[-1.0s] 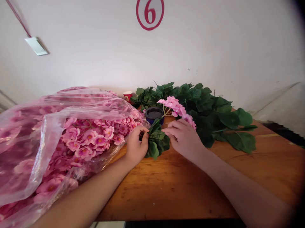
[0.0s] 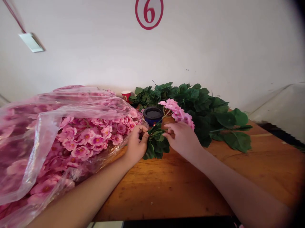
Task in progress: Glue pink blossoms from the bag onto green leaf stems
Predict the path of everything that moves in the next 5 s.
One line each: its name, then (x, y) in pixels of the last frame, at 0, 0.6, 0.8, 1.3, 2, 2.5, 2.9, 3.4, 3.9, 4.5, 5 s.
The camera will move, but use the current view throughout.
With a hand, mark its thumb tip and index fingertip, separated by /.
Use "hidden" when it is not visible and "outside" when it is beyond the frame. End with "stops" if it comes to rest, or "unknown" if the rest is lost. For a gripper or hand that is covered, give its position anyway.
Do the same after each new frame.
pink blossom branch: (176, 112) (172, 109) (172, 109) (175, 112) (177, 114) (179, 116) (180, 115) (181, 119) (180, 122) (181, 124) (181, 125)
bunch of green leaf stems: (156, 142) (155, 139) (155, 139) (154, 140) (156, 139) (160, 142) (162, 141) (161, 143) (160, 145) (160, 149) (159, 150)
left hand: (149, 132)/(147, 133) (145, 131)/(144, 130) (146, 131)/(145, 130) (147, 131)/(146, 131) (148, 134)/(147, 132) (155, 142)/(157, 141) (155, 143)/(160, 137) (153, 142)/(159, 135) (155, 139)/(159, 133) (159, 149)/(162, 141) (159, 154)/(163, 145)
right hand: (166, 134)/(164, 128) (171, 132)/(168, 129) (169, 133)/(167, 133) (160, 136)/(157, 136) (161, 135)/(160, 137) (164, 132)/(165, 137) (164, 131)/(165, 136) (163, 131)/(163, 137) (162, 136)/(165, 140) (165, 148)/(160, 141) (170, 148)/(163, 144)

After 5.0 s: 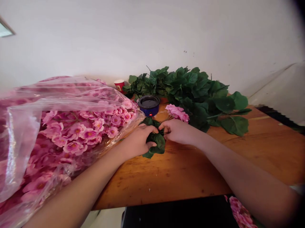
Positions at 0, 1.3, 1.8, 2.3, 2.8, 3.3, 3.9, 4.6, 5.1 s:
pink blossom branch: (177, 113) (143, 57) (102, 78) (107, 80) (94, 85) (109, 88) (116, 87) (114, 88) (112, 91)
bunch of green leaf stems: (155, 140) (129, 127) (142, 125) (148, 125) (136, 130) (145, 137) (152, 139) (154, 141) (155, 141)
left hand: (155, 144)/(158, 134) (121, 109)/(128, 115) (143, 123)/(135, 123) (149, 131)/(135, 118) (130, 119)/(133, 119) (143, 122)/(144, 118) (143, 130)/(151, 128) (132, 125)/(138, 123) (137, 126)/(146, 129)
right hand: (166, 137)/(159, 133) (145, 140)/(140, 135) (150, 132)/(150, 139) (151, 131)/(147, 132) (155, 127)/(161, 135) (153, 121)/(155, 129) (152, 124)/(152, 124) (152, 127)/(153, 126) (154, 124)/(155, 126)

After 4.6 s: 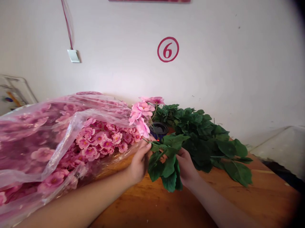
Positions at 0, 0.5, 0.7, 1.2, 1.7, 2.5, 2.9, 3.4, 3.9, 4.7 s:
pink blossom branch: (144, 114) (142, 115) (143, 115) (141, 117) (141, 120) (143, 110) (142, 113) (151, 107) (153, 104) (180, 133)
bunch of green leaf stems: (166, 163) (167, 163) (166, 164) (164, 164) (163, 166) (158, 160) (160, 161) (161, 160) (164, 167) (155, 164)
left hand: (150, 144)/(155, 144) (154, 146)/(161, 151) (158, 147)/(162, 152) (164, 148)/(159, 151) (163, 147)/(166, 150) (158, 146)/(151, 146) (158, 146)/(154, 147) (163, 149)/(158, 146) (164, 153)/(160, 147) (161, 147)/(158, 154)
right hand: (165, 150)/(164, 150) (167, 148)/(166, 150) (168, 149)/(168, 153) (166, 152)/(167, 155) (163, 154)/(164, 154) (161, 152)/(161, 157) (158, 157)/(159, 160) (160, 155)/(159, 153) (159, 159)/(157, 152) unknown

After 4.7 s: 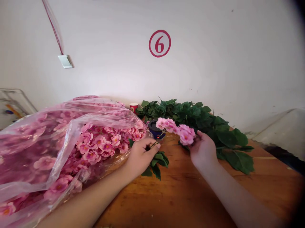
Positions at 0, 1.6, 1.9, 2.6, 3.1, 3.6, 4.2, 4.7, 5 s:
pink blossom branch: (177, 130) (141, 137) (152, 135) (157, 133) (156, 140) (157, 142) (151, 140) (153, 145) (153, 147)
bunch of green leaf stems: (155, 163) (147, 172) (148, 170) (150, 168) (151, 169) (149, 170) (152, 168) stops
left hand: (159, 146)/(157, 152) (160, 157)/(158, 150) (161, 153)/(155, 159) (159, 147)/(161, 147) (161, 151)/(158, 151) (156, 149)/(159, 149) (153, 142)/(155, 146) (157, 150)/(157, 148) (163, 154)/(161, 155)

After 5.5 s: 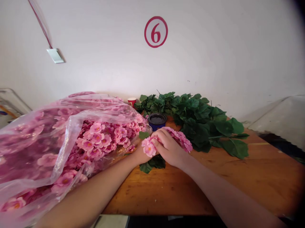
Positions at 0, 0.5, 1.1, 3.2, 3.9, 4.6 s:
left hand: (161, 148)/(162, 142) (159, 149)/(156, 152) (160, 145)/(161, 145) (160, 149)/(158, 148) (159, 147)/(157, 149) (161, 146)/(161, 143)
right hand: (156, 139)/(152, 140) (156, 143)/(152, 147) (153, 145)/(147, 137) (159, 148)/(145, 148) (159, 146)/(149, 149) (159, 141)/(149, 146)

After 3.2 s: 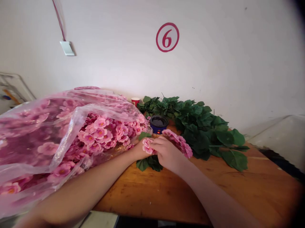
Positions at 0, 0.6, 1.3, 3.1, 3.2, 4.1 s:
left hand: (159, 151)/(157, 150) (159, 149)/(157, 150) (161, 148)/(160, 145) (159, 140)/(157, 152) (162, 141)/(159, 147) (163, 145)/(162, 151)
right hand: (158, 150)/(145, 148) (159, 147)/(149, 150) (159, 143)/(150, 146) (164, 131)/(163, 136) (163, 131)/(164, 136) (162, 135)/(161, 130)

